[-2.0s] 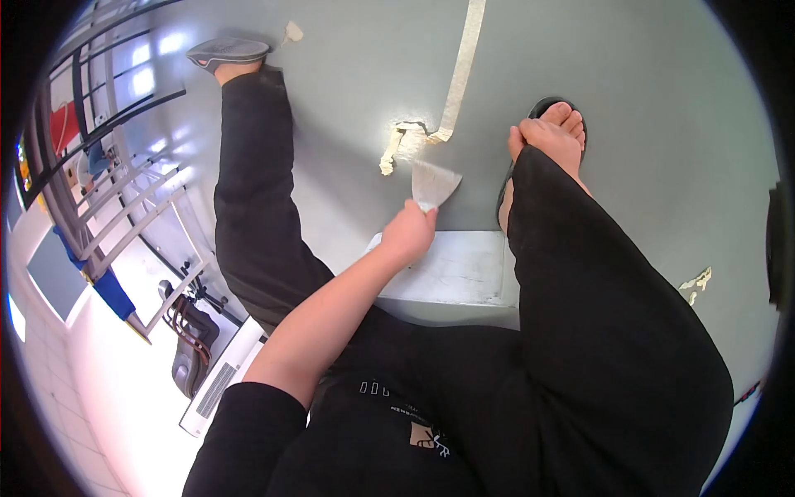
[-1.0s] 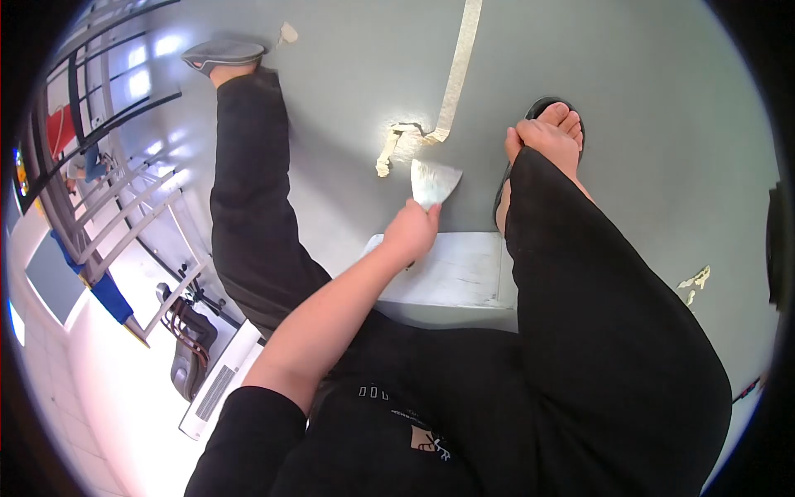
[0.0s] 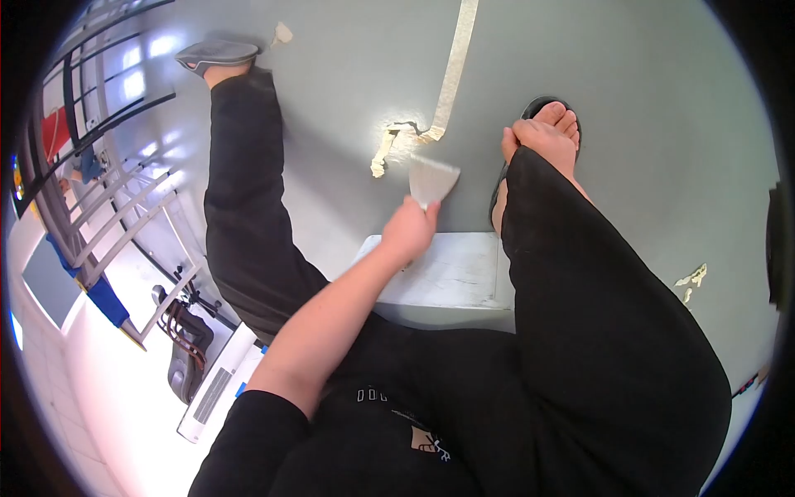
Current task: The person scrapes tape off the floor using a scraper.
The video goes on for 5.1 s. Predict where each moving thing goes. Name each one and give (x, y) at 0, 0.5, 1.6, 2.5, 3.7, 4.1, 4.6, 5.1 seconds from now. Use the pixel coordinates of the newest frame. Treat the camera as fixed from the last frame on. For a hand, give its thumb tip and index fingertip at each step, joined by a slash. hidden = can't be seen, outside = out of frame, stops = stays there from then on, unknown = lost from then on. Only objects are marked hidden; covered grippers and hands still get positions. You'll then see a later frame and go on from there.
metal scraper with black and yellow handle: (429, 193) (428, 169) (427, 164) (429, 156) (432, 189) (430, 201) stops
long beige tape strip with crumpled end: (431, 135) (434, 133) (434, 132) (438, 120) (437, 117) (437, 115) (436, 121) (435, 124)
left hand: (434, 199)/(413, 207) (433, 186)/(412, 194) (435, 183)/(416, 196) (441, 180)/(421, 200) (438, 196)/(417, 208) (438, 207)/(415, 216) stops

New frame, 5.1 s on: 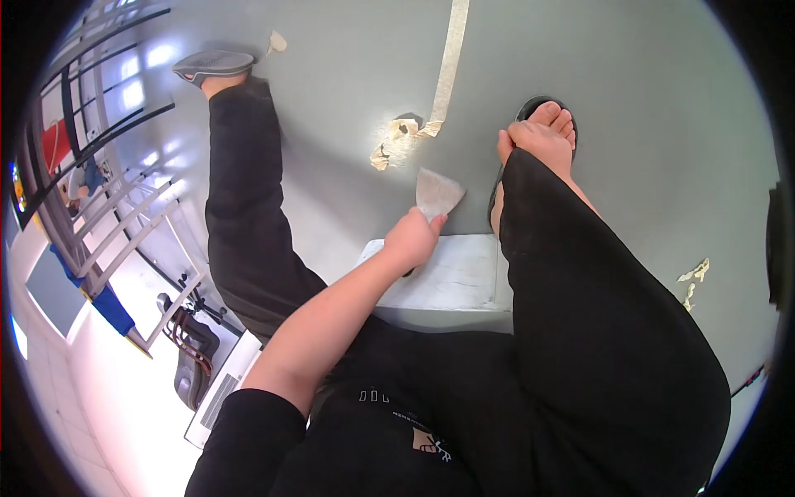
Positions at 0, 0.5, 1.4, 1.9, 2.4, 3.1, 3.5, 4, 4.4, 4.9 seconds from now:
metal scraper with black and yellow handle: (434, 206) (436, 199) (439, 208) (448, 209) (442, 212) (433, 143) (436, 153) (439, 153) (441, 200) (440, 196)
long beige tape strip with crumpled end: (431, 128) (432, 127) (435, 113) stops
left hand: (440, 208)/(419, 214) (441, 203)/(421, 214) (446, 214)/(424, 223) (456, 213)/(431, 219) (450, 216)/(427, 220) (448, 163)/(427, 186) (450, 180)/(427, 191) (454, 180)/(431, 194) (448, 204)/(424, 212) (449, 202)/(427, 213)

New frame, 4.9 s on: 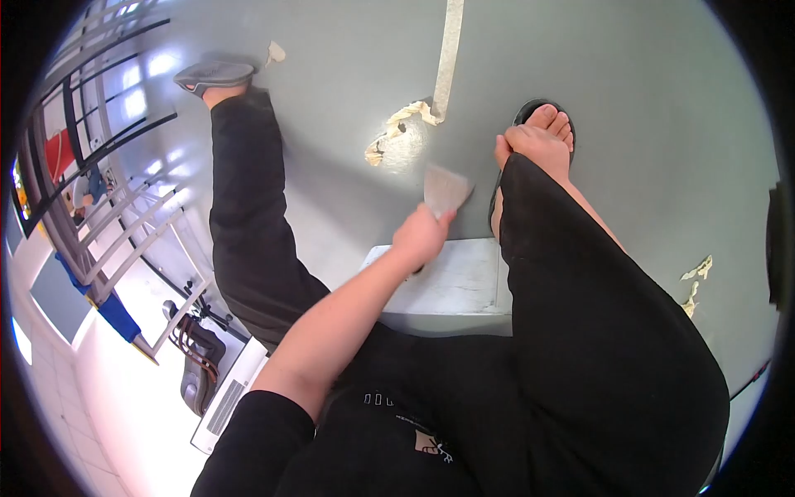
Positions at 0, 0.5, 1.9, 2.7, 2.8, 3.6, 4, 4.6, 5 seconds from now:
metal scraper with black and yellow handle: (441, 201) (439, 195) (436, 205) (421, 159) (428, 188) (415, 126) (455, 231) (508, 100) (545, 112)
long beige tape strip with crumpled end: (432, 119) (432, 120) (433, 117) (434, 114) (433, 114) (437, 98) (428, 116) stops
left hand: (450, 207)/(429, 219) (449, 200)/(426, 218) (445, 205)/(426, 226) (439, 174)/(420, 197) (439, 196)/(420, 214) (432, 138)/(406, 161) (465, 239)/(444, 238) (486, 158)/(482, 137) (249, 184)/(216, 171)
right hand: (503, 139)/(516, 149) (503, 138)/(516, 148) (503, 139)/(516, 149) (505, 139)/(519, 149) (503, 137)/(517, 146) (502, 138)/(518, 148) (501, 140)/(514, 148) (510, 135)/(508, 118) (569, 148)/(566, 121)

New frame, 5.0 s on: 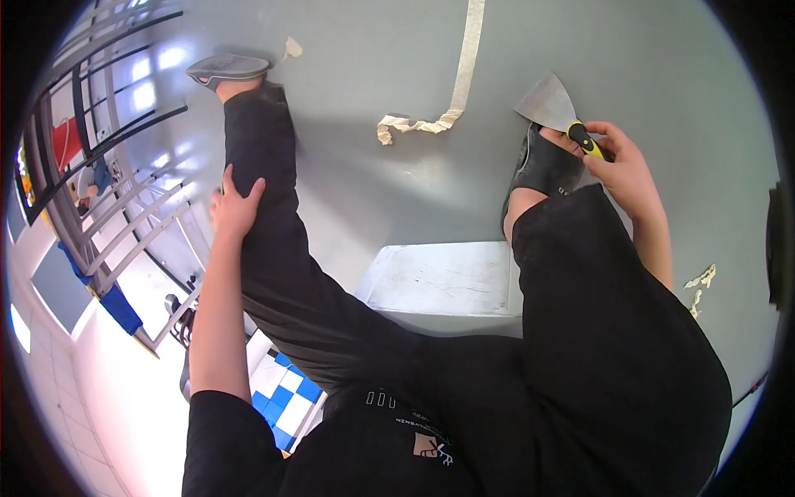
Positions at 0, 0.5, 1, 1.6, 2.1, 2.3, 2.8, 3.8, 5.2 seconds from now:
metal scraper with black and yellow handle: (565, 121) (522, 122) (521, 125) (519, 137) (522, 141) (508, 137) (525, 140) (512, 131) (508, 123)
left hand: (264, 179)/(229, 164) (255, 161)/(222, 162) stops
right hand: (588, 157)/(584, 131) (555, 137)/(545, 124) (550, 134)/(543, 121) (546, 149)/(539, 136) (543, 148)/(538, 139) (538, 147)/(533, 137) (547, 150)/(543, 141) (542, 142)/(541, 135) (539, 133)/(540, 131)

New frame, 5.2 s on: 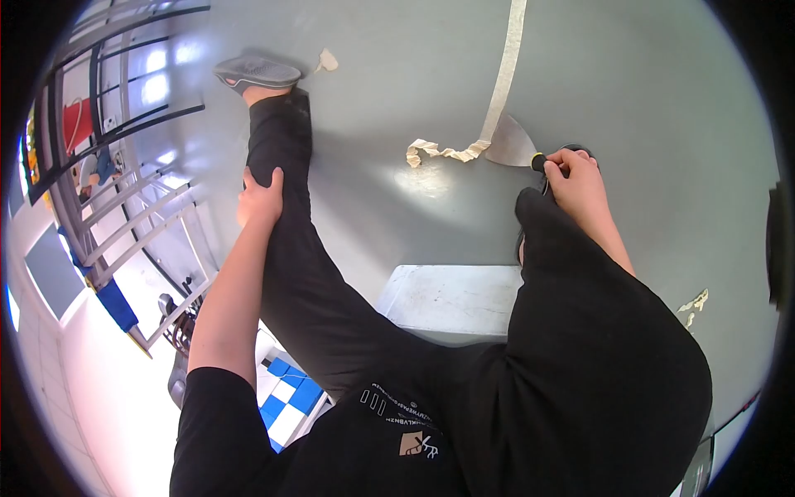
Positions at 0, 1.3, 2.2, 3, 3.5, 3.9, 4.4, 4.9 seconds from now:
metal scraper with black and yellow handle: (527, 155) (538, 170) (539, 168) (533, 171) (544, 166) (545, 163) (526, 154) (526, 157)
right hand: (555, 167)/(555, 164) (557, 180)/(560, 179) (566, 195)/(567, 179) (556, 188)/(555, 175) (566, 179)/(565, 169) (565, 178)/(564, 170) (559, 173)/(558, 164) (556, 177)/(561, 174)

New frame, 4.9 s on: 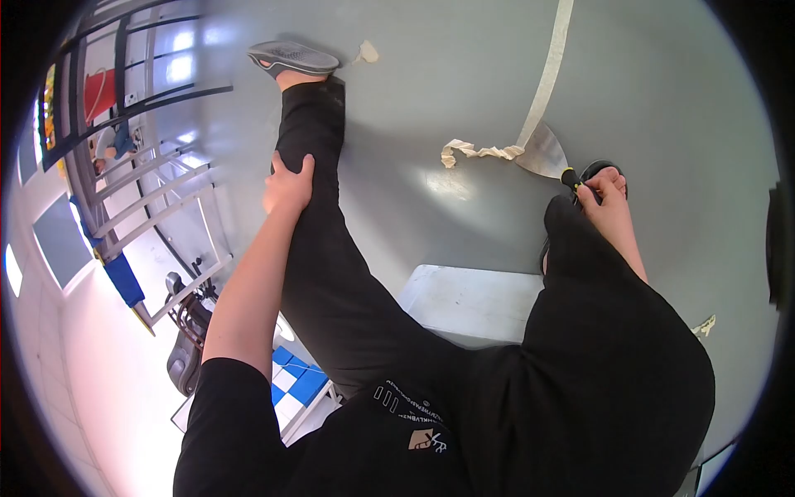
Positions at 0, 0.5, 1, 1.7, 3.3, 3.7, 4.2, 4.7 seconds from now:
metal scraper with black and yellow handle: (558, 168) (570, 181) (574, 192) (552, 182) (544, 173) (567, 196) (576, 182) (554, 165)
right hand: (586, 190)/(590, 188) (590, 198)/(598, 204) (591, 203)/(597, 213) (568, 196)/(579, 207) (568, 184)/(582, 199) (581, 208)/(581, 223) (584, 194)/(582, 208) (565, 185)/(569, 197)

